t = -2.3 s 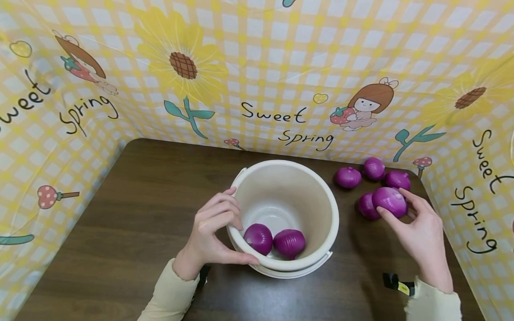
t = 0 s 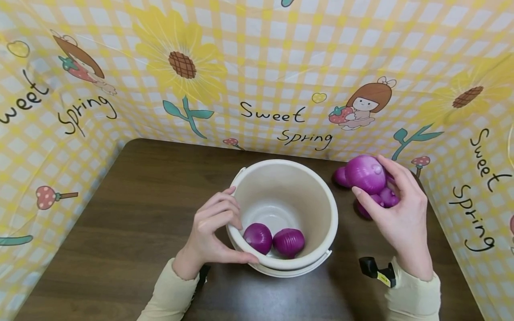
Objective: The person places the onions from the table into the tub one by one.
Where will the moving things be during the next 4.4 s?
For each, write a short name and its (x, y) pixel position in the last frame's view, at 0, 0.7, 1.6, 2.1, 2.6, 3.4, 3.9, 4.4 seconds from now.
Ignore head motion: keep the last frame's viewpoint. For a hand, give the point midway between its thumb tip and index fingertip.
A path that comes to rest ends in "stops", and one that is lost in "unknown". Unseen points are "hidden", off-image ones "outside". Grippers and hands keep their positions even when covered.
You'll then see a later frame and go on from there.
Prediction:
purple onion with pale patch: (365, 175) (357, 170) (332, 175) (317, 185) (310, 194) (272, 215) stops
right hand: (355, 173) (347, 170) (322, 177) (309, 186) (301, 194) (308, 191) (320, 187) (338, 178)

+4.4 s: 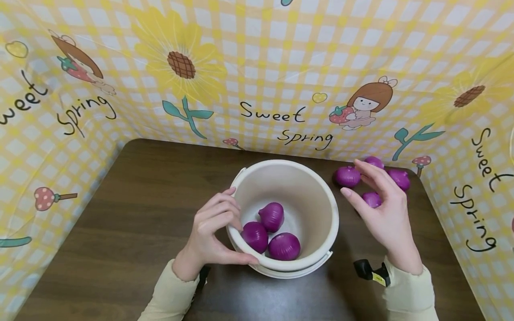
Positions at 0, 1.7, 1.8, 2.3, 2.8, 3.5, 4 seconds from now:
right hand: (339, 178) (390, 167) (391, 167) (392, 169) (389, 174) (376, 186) (370, 193)

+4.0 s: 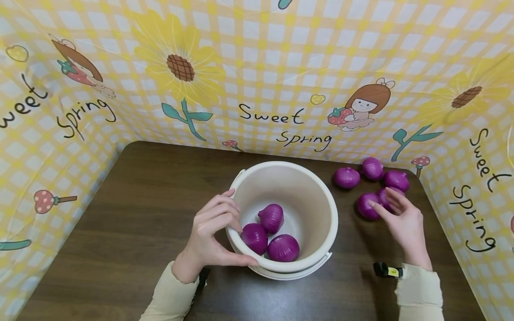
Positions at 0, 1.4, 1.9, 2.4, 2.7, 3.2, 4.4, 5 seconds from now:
purple onion: (369, 206) (361, 206) (360, 204) (359, 202) (360, 201) (361, 201) (362, 197) (359, 194)
right hand: (369, 194) (352, 199) (350, 200) (348, 196) (348, 194) (349, 195) (350, 191) (346, 189)

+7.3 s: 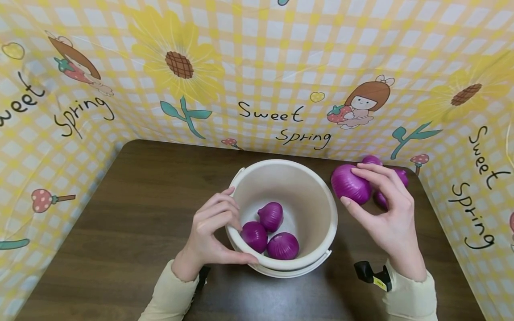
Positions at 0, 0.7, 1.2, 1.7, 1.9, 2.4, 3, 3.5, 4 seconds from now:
purple onion: (351, 184) (343, 187) (332, 192) (320, 197) (315, 199) (311, 203) (286, 213) stops
right hand: (338, 186) (329, 191) (320, 194) (308, 199) (303, 201) (298, 203) (301, 200) (306, 197) (313, 195)

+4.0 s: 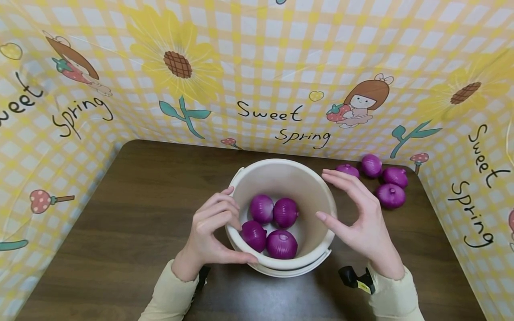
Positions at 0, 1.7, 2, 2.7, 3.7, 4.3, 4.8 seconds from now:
right hand: (312, 194) (336, 185) (342, 185) (361, 182) (386, 177) (394, 173) (395, 174)

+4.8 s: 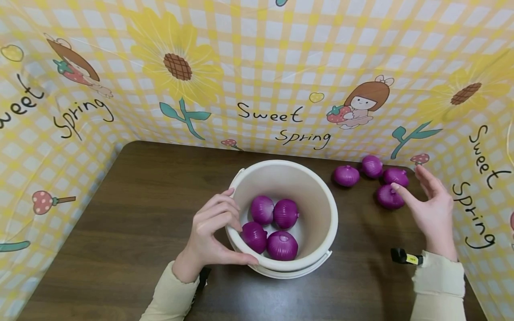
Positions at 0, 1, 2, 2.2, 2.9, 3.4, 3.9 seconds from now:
right hand: (396, 174) (387, 190) (383, 192) (383, 192) (385, 191) (383, 188) (380, 186)

